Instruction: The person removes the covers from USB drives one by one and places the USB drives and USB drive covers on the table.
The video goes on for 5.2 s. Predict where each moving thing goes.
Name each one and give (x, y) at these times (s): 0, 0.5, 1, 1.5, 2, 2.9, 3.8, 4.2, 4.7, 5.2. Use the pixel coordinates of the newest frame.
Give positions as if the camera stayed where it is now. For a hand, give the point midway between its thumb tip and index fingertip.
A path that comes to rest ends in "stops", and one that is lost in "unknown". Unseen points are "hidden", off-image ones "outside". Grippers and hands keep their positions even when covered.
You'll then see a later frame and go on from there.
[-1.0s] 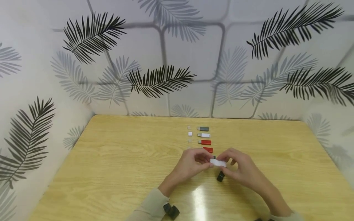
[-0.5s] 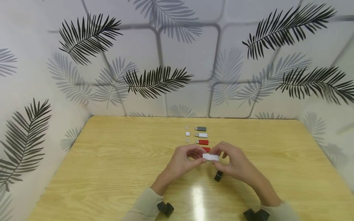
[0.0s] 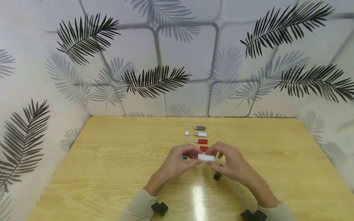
white USB drive: (209, 158) (208, 159) (208, 160) (207, 161) (207, 159) (215, 156) (209, 162) (208, 165) stops
white USB cap: (200, 157) (199, 158) (199, 159) (198, 159) (194, 157) (186, 155) (184, 163) (185, 164) stops
left hand: (201, 154) (201, 155) (200, 156) (199, 157) (194, 155) (187, 152) (186, 160) stops
right hand: (206, 155) (205, 156) (204, 157) (204, 158) (207, 157) (213, 154) (208, 159) (206, 162) stops

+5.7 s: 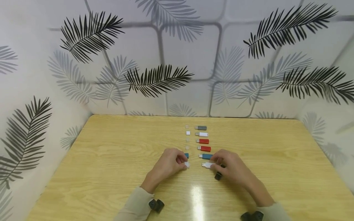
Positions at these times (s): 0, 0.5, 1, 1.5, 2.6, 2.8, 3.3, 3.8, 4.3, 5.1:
black USB drive: (219, 174) (219, 174) (221, 170) (221, 175) (221, 173) (221, 171) (220, 172) (215, 172) (211, 170) (211, 171)
black USB cap: (217, 178) (217, 178) (217, 178) (213, 177) (212, 171) (212, 170) (210, 170) (205, 170) (201, 169) (199, 170)
left hand: (187, 160) (185, 155) (188, 154) (194, 161) (212, 167) (213, 166) (211, 167) (206, 167) (203, 166) (202, 167)
right hand: (209, 161) (214, 158) (219, 164) (220, 171) (220, 169) (220, 168) (218, 169) (213, 168) (210, 167) (208, 167)

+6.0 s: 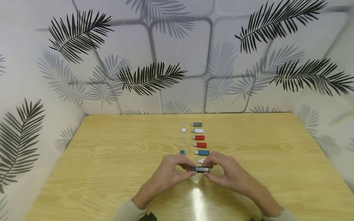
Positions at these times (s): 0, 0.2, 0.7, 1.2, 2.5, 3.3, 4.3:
black USB cap: (194, 169) (193, 170) (193, 169) (193, 170) (182, 165) (183, 172) (183, 172)
left hand: (195, 166) (195, 166) (195, 166) (195, 167) (183, 162) (184, 169) (184, 168)
right hand: (203, 167) (202, 167) (202, 167) (202, 168) (208, 162) (207, 168) (208, 168)

